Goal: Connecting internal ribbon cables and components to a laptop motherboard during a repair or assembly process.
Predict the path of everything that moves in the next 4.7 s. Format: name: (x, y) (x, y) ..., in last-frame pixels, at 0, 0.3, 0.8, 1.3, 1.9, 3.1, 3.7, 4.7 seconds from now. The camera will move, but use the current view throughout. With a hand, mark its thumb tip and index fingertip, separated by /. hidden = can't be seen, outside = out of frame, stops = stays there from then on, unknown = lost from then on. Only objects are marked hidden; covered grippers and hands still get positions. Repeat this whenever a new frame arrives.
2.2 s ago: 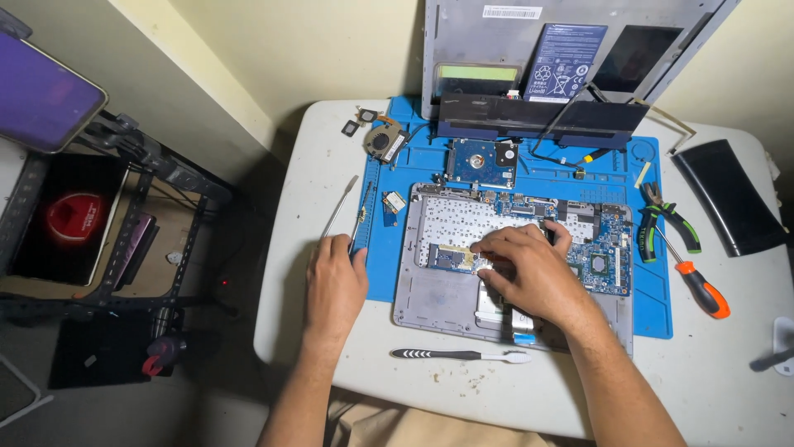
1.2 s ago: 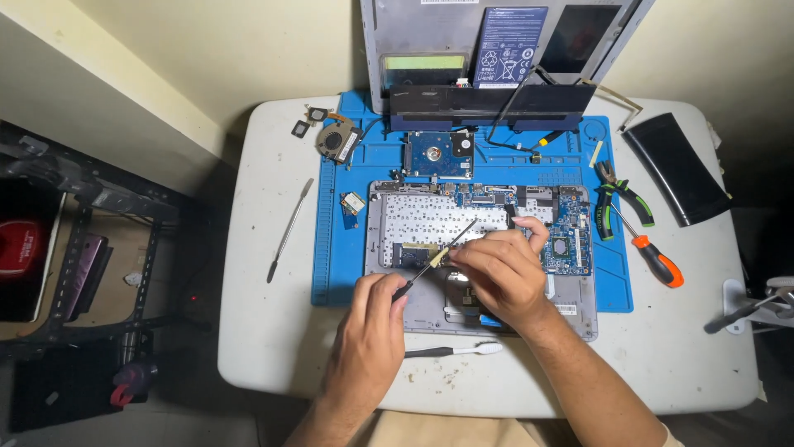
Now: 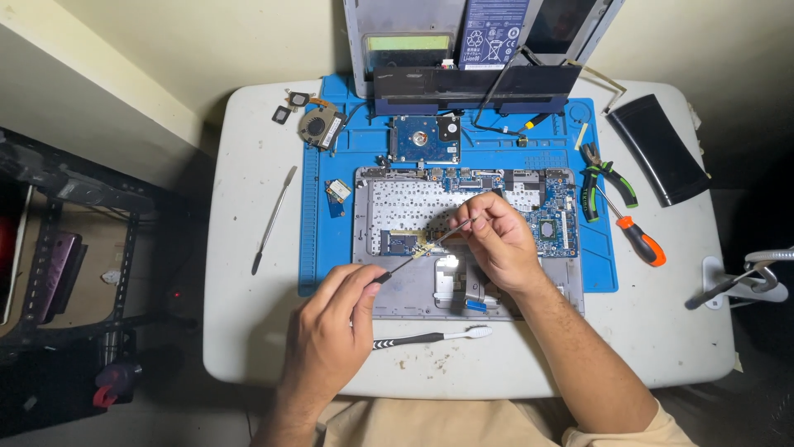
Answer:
precision screwdriver with blue cap and yellow tape: (406, 262) (406, 265) (397, 263) (374, 262) (352, 254) (340, 251) (368, 248) (244, 227)
left hand: (370, 287)/(381, 272) (372, 288)/(383, 272) (367, 284)/(377, 273) (355, 279)/(334, 277) (334, 254)/(317, 254) (313, 249)/(302, 252) (343, 240)/(333, 244) (258, 256)/(256, 257)
right hand: (474, 219)/(470, 221) (471, 220)/(469, 220) (465, 219)/(460, 217) (463, 222)/(457, 223) (435, 241)/(439, 221) (427, 245)/(429, 240) (422, 247)/(421, 248) (415, 260)/(418, 235)

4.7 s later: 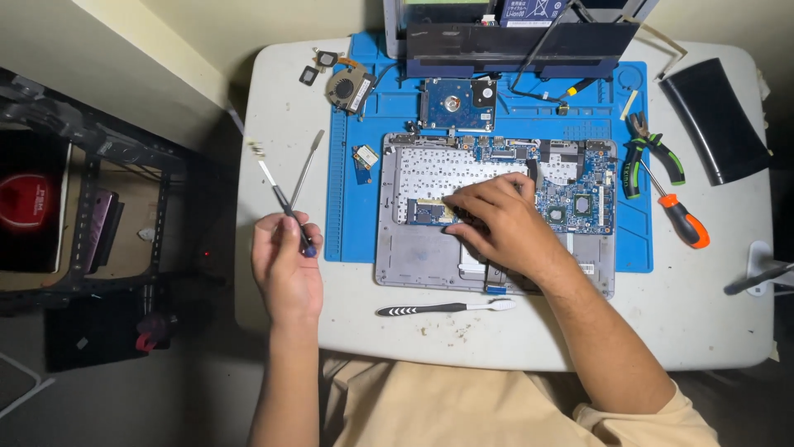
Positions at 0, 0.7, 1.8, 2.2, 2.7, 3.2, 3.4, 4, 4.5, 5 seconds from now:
precision screwdriver with blue cap and yellow tape: (275, 189) (325, 216) hidden hidden hidden (325, 210) stops
small wireless card with white label: (365, 156) (365, 156) (365, 156) (373, 156) (381, 194) (397, 207) stops
left hand: (290, 218)/(288, 219) (321, 239)/(321, 240) (365, 180)/(350, 159) (376, 162)/(370, 143) (380, 205)/(381, 172) (394, 219)/(394, 194) (392, 219)/(393, 196) (395, 217)/(399, 196) (399, 216)/(403, 195) (395, 223)/(384, 189)

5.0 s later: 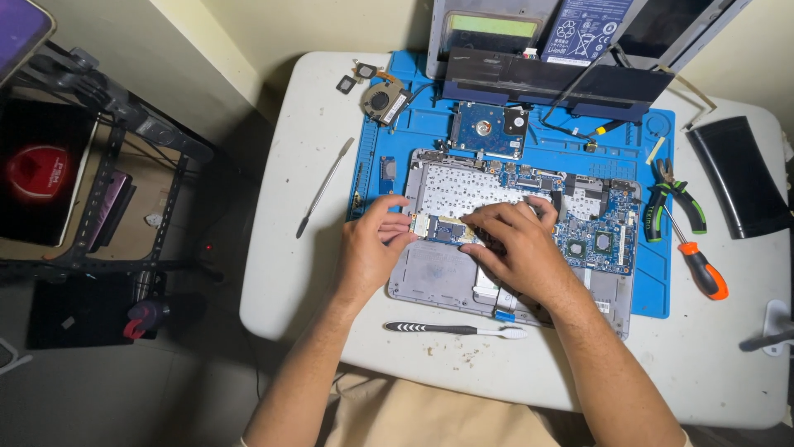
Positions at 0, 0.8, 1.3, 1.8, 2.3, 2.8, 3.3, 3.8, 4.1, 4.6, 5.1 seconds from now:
precision screwdriver with blue cap and yellow tape: (352, 212) (352, 212) (352, 212) (352, 212) (352, 212) (344, 222) (427, 250) (432, 258) (433, 258) (443, 257) (454, 260)
left hand: (414, 238)/(408, 203) (416, 236)/(416, 218) (422, 241)/(415, 226) (418, 242)/(414, 224) (387, 231)/(382, 218) (344, 240)/(341, 231) (406, 269)/(410, 256) (414, 273)/(420, 262) (414, 274)/(420, 265) (413, 274)/(422, 261) (420, 277)/(430, 264)
right hand: (463, 248)/(464, 221) (461, 246)/(464, 223) (462, 246)/(465, 222) (459, 248)/(457, 218) (432, 251)/(429, 231) (432, 253)/(430, 234) (459, 247)/(465, 234) (463, 249)/(464, 244) (468, 242)/(465, 247) (518, 216)/(516, 220) (513, 218)/(511, 220)

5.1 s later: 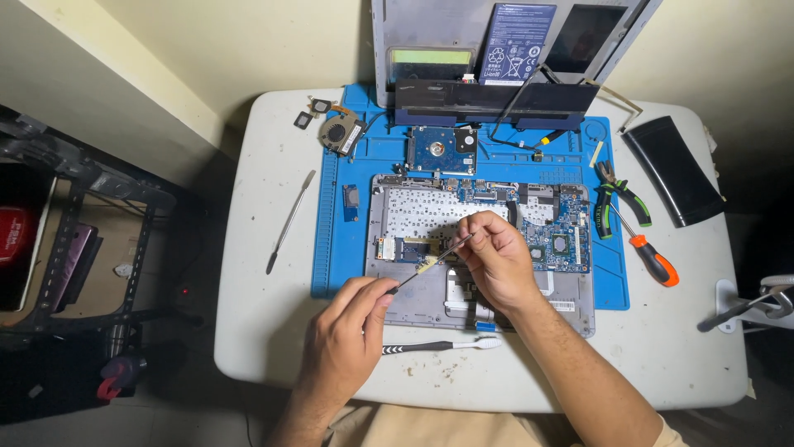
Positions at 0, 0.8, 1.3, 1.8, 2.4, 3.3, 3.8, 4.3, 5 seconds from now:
precision screwdriver with blue cap and yellow tape: (408, 279) (390, 279) (324, 263) (311, 241) (326, 229) (336, 225) (354, 231) (369, 234) (370, 241)
left hand: (384, 299)/(393, 285) (375, 302)/(351, 285) (297, 278)/(285, 275) (308, 235)/(299, 236) (331, 219)/(322, 221) (348, 216)/(342, 215) (348, 217)/(342, 213) (385, 210)/(359, 214) (376, 203)/(354, 212)
right hand: (470, 231)/(469, 233) (464, 234)/(460, 231) (441, 245)/(428, 229) (394, 278)/(384, 257) stops

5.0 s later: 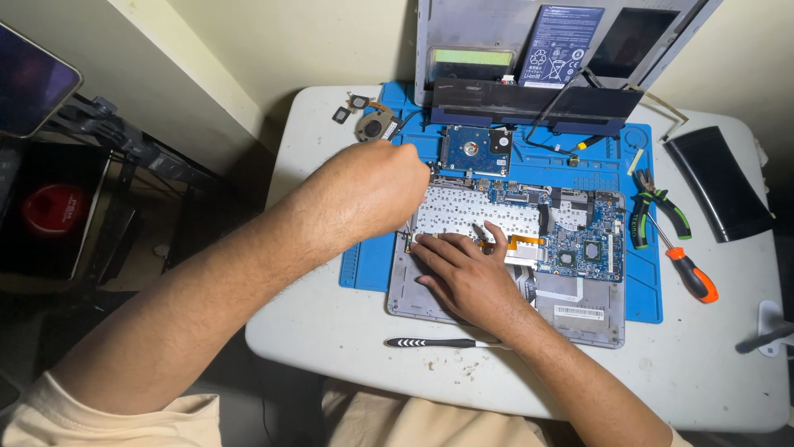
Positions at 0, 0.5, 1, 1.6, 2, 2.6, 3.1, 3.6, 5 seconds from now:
precision screwdriver with blue cap and yellow tape: (408, 228) hidden hidden (413, 217) (335, 182) (323, 250) (344, 248) (338, 241) (341, 237)
orange ribbon cable: (522, 238) (522, 238) (522, 238) (522, 238) (522, 238) (522, 238) (522, 238) (522, 238) (499, 240)
left hand: (411, 195)/(389, 203) (418, 197)/(396, 203) (425, 201)/(394, 202) (411, 207)/(389, 201) (313, 197)/(312, 185) (325, 289)/(328, 277) (338, 269)/(335, 263) (337, 263)/(333, 253) (393, 261)/(396, 252)
right hand: (420, 276)/(413, 248) (420, 276)/(416, 250) (421, 278)/(414, 250) (419, 278)/(414, 250) (420, 279)/(414, 244) (446, 268)/(443, 252) (612, 181)/(618, 167) (564, 197)/(574, 185) (505, 253)/(507, 245)

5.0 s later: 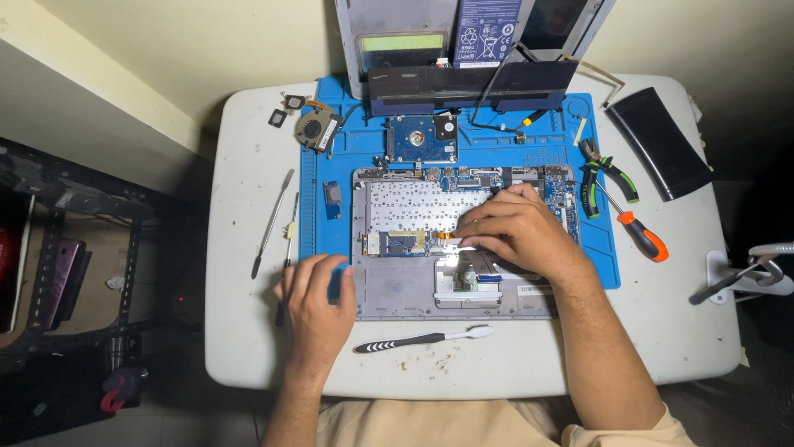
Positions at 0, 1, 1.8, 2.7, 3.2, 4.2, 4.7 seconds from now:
small blue circuit board: (331, 200) (331, 200) (330, 207) (365, 210) stops
left hand: (347, 269)/(348, 259) (413, 262)/(427, 234) (339, 210)/(330, 189) (356, 201)/(343, 183) (362, 201)/(345, 185) (377, 217)/(363, 200) (374, 215)/(358, 201)
right hand: (457, 246)/(459, 237) (450, 247)/(453, 240) (452, 256)/(458, 224) (445, 282)/(447, 232) stops

